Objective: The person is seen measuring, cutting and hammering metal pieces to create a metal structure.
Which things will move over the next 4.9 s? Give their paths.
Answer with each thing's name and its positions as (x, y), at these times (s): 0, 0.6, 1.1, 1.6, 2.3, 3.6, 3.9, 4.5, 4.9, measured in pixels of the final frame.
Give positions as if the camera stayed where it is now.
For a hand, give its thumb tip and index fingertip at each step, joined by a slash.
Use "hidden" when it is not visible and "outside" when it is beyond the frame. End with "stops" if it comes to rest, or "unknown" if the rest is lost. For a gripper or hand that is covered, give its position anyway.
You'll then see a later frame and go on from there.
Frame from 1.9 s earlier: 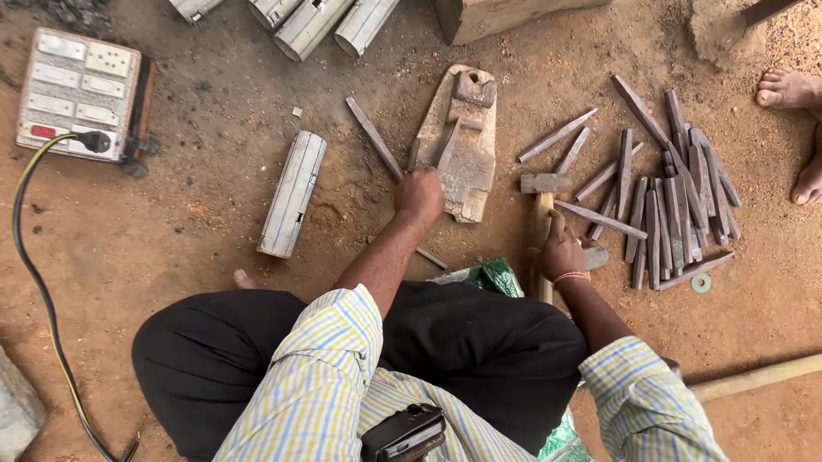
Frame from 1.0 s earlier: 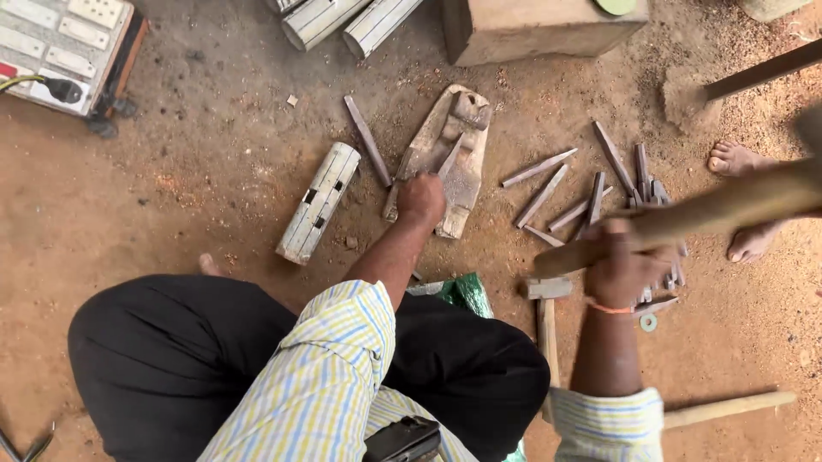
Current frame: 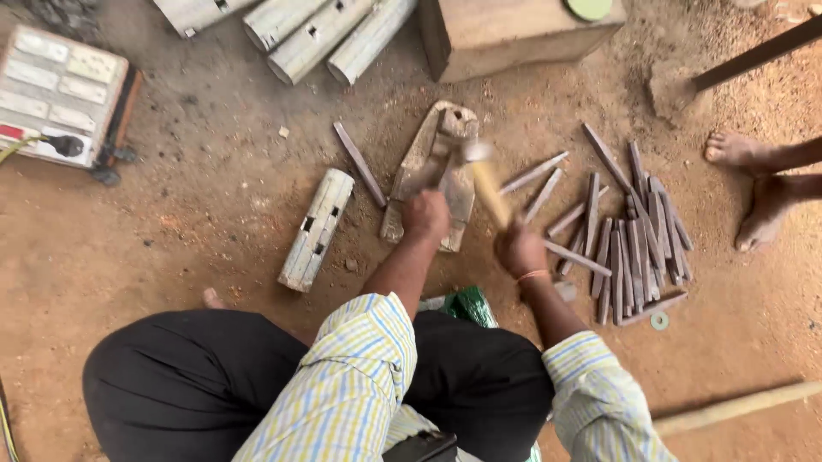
slotted white metal pipe: (316, 230) (316, 230) (316, 230) (316, 230) (316, 230) (331, 227) (342, 230) stops
tapered square metal spike: (443, 180) (441, 183) (443, 178) (447, 175) (443, 199) (343, 275) (351, 265) (363, 248) (372, 244)
wooden-handled hammer: (492, 199) (565, 201) (779, 137) (746, 218) (535, 241) (531, 272) stops
left hand: (434, 205)/(432, 213) (430, 212)/(429, 220) (430, 206)/(428, 213) (434, 199)/(431, 205) (444, 221)/(438, 217) (296, 227)/(291, 225) (308, 223)/(305, 225) (314, 230)/(320, 221) (321, 232)/(329, 225)
right hand: (506, 231)/(516, 219) (509, 229)/(519, 224) (624, 192)/(646, 179) (661, 202)/(696, 194) (520, 284)/(535, 271) (359, 288)/(366, 279) (358, 275)/(363, 267) (385, 259)/(382, 250) (397, 253)/(397, 245)

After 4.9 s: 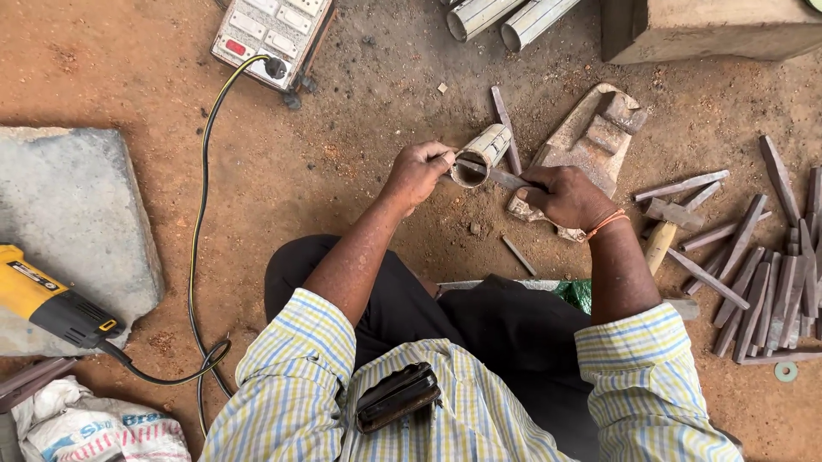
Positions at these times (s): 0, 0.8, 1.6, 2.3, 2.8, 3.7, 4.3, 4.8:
slotted white metal pipe: (482, 154) (547, 146) (574, 131) (561, 136) (560, 131) (567, 134) (429, 110) (440, 118)
tapered square metal spike: (501, 177) (577, 171) hidden hidden hidden (604, 166) (604, 166) (548, 117)
wooden-handled hammer: (659, 244) (659, 244) (665, 261) outside (767, 215) (665, 283) (667, 265) (667, 265)
left hand: (450, 158)/(458, 154) (528, 175)/(548, 114) (557, 163)/(587, 126) (549, 154)/(582, 126) (549, 147)/(582, 113) (554, 167)/(567, 121) (437, 142)/(432, 79) (444, 104)/(456, 90)
right hand: (521, 195)/(522, 188) (571, 190)/(570, 184) (653, 212)/(679, 206) (735, 268)/(781, 255) (696, 242)/(724, 217) (628, 281)/(675, 261) (556, 123)/(561, 96) (544, 153)/(561, 141)

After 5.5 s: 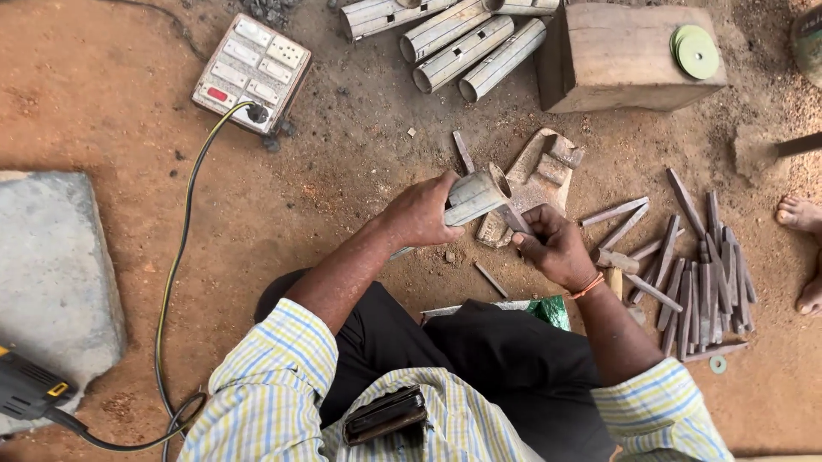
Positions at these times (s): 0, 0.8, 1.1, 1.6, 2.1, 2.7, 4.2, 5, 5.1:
slotted white metal pipe: (450, 209) (521, 185) (530, 201) (524, 212) (526, 214) (522, 220) (664, 250) (423, 183) (404, 181)
tapered square metal spike: (516, 221) hidden hidden hidden hidden hidden (556, 224) (364, 235) (357, 236)
wooden-handled hammer: (615, 284) (615, 284) (625, 283) (640, 281) (645, 232) (642, 251) (643, 324) stops
left hand: (458, 235)/(453, 188) (499, 191)/(525, 168) (496, 197)/(530, 176) (478, 208)/(515, 184) (482, 213)/(515, 187) (480, 209)/(510, 191) (553, 238)/(565, 204) (373, 236)/(361, 237) (366, 238)/(351, 239)
right hand: (512, 239)/(518, 229) (522, 221)/(525, 205) (580, 272)/(618, 256) (626, 262)/(623, 264) (600, 240)/(620, 205) (599, 246)/(621, 217) (597, 290)/(641, 232) (420, 198)/(397, 171) (409, 200)/(385, 172)

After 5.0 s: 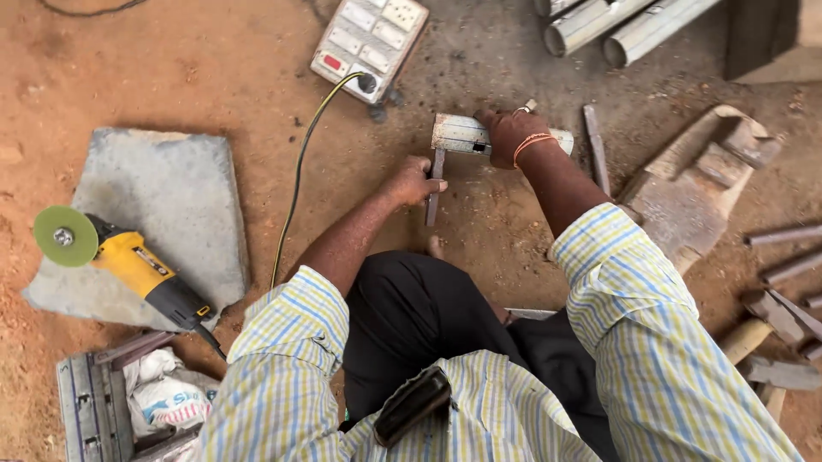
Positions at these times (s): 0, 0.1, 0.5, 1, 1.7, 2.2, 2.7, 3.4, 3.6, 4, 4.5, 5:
slotted white metal pipe: (501, 137) (482, 132) (437, 121) (406, 110) (406, 110) (406, 110) (406, 110) (406, 110) (406, 110) (454, 123) (455, 125) (450, 132)
tapered square metal spike: (435, 184) (431, 186) (423, 175) (398, 171) stops
tapered square metal spike: (596, 150) (596, 150) (596, 150) (596, 150) (596, 150) (596, 150) (596, 150) (596, 150) (584, 133) (570, 148) (512, 184) (507, 181)
yellow angle grinder with green disc: (139, 267) (139, 267) (139, 267) (137, 238) (249, 333) (238, 338) (190, 407) stops
left hand: (445, 186)/(433, 184) (438, 187)/(424, 185) (412, 185)/(394, 173) (175, 235)/(134, 251) (279, 333)/(249, 342) (286, 330)/(249, 331) (289, 281)/(248, 255) (375, 197)/(354, 165) (433, 154)/(420, 113) (484, 161)/(500, 104) (478, 159)/(507, 111) (474, 161)/(502, 117)
right hand: (503, 153)/(483, 120) (491, 153)/(471, 119) (482, 143)/(440, 105) (559, 171)/(572, 130) (515, 193)/(521, 160) (529, 162)/(528, 151) unknown

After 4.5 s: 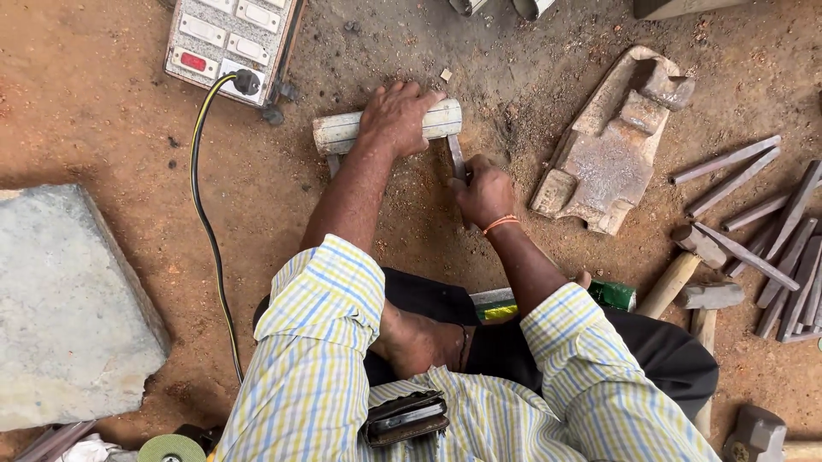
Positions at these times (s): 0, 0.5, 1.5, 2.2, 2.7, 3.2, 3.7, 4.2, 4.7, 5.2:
slotted white metal pipe: (388, 126) (384, 132) (394, 155) (391, 160) (382, 152) (381, 149) (384, 163) (384, 163) (388, 144) (401, 175)
tapered square metal spike: (334, 169) (334, 169) (346, 221) (337, 227) stops
tapered square metal spike: (459, 173) (453, 171) (462, 200) (462, 200) (453, 195) (450, 193) (456, 201) (458, 182) (462, 208) (528, 205)
left hand: (420, 151)/(441, 94) (416, 152)/(437, 101) (345, 170)/(326, 138) (344, 170)/(329, 141) (425, 160)/(433, 117) (426, 167)/(439, 120) (313, 195)/(295, 182) (407, 164)/(399, 110) (409, 156)/(414, 106) (528, 230)/(525, 224)
right hand: (452, 183)/(466, 174) (444, 173)/(460, 157) (360, 272)/(367, 234) (388, 261)/(394, 242) (456, 243)/(465, 220) (448, 237)/(459, 224) (488, 225)/(494, 217) (459, 202)/(472, 186) (456, 233)/(470, 219) (515, 236)/(529, 217)

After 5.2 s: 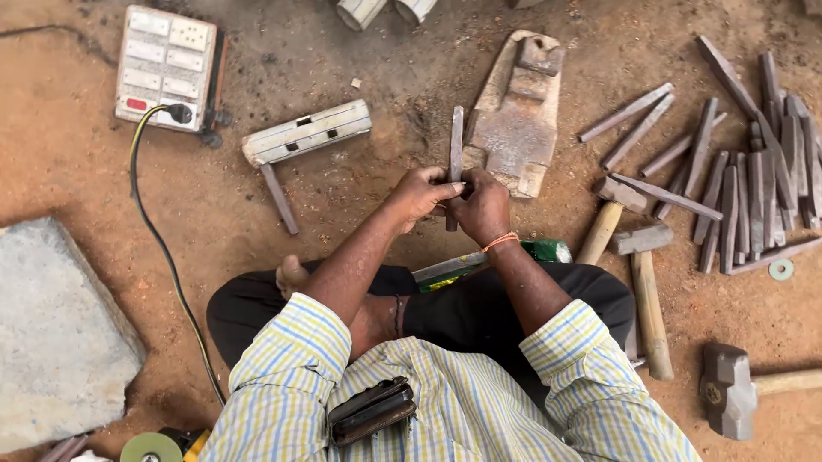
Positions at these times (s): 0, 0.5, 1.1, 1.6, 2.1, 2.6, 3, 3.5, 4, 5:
slotted white metal pipe: (307, 132) (307, 132) (307, 132) (307, 132) (307, 132) (307, 132) (307, 132) (307, 132) (323, 124) (322, 129)
tapered square metal spike: (455, 167) (470, 164) (487, 145) (493, 143) (492, 131) (489, 132) (476, 152) (426, 180) (403, 162) (402, 169)
wooden-handled hammer: (601, 232) (601, 232) (585, 238) (686, 189) outside (625, 127) (624, 205) stops
left hand: (459, 188)/(459, 186) (476, 180)/(474, 177) (471, 166)/(467, 159) (473, 166)/(466, 146) (466, 156)/(470, 132) (477, 160)/(466, 148) (476, 176)/(478, 174) (382, 131)/(380, 87) (358, 143)/(378, 102) (354, 146)/(379, 101)
right hand: (448, 195)/(459, 178) (572, 228)/(593, 212) (557, 267)/(586, 261) (637, 220)/(659, 211) (707, 184)/(722, 171) (599, 204)/(621, 183) (605, 230)/(631, 212) (430, 196)/(437, 191) (396, 174)/(406, 168) (406, 194)/(408, 169)

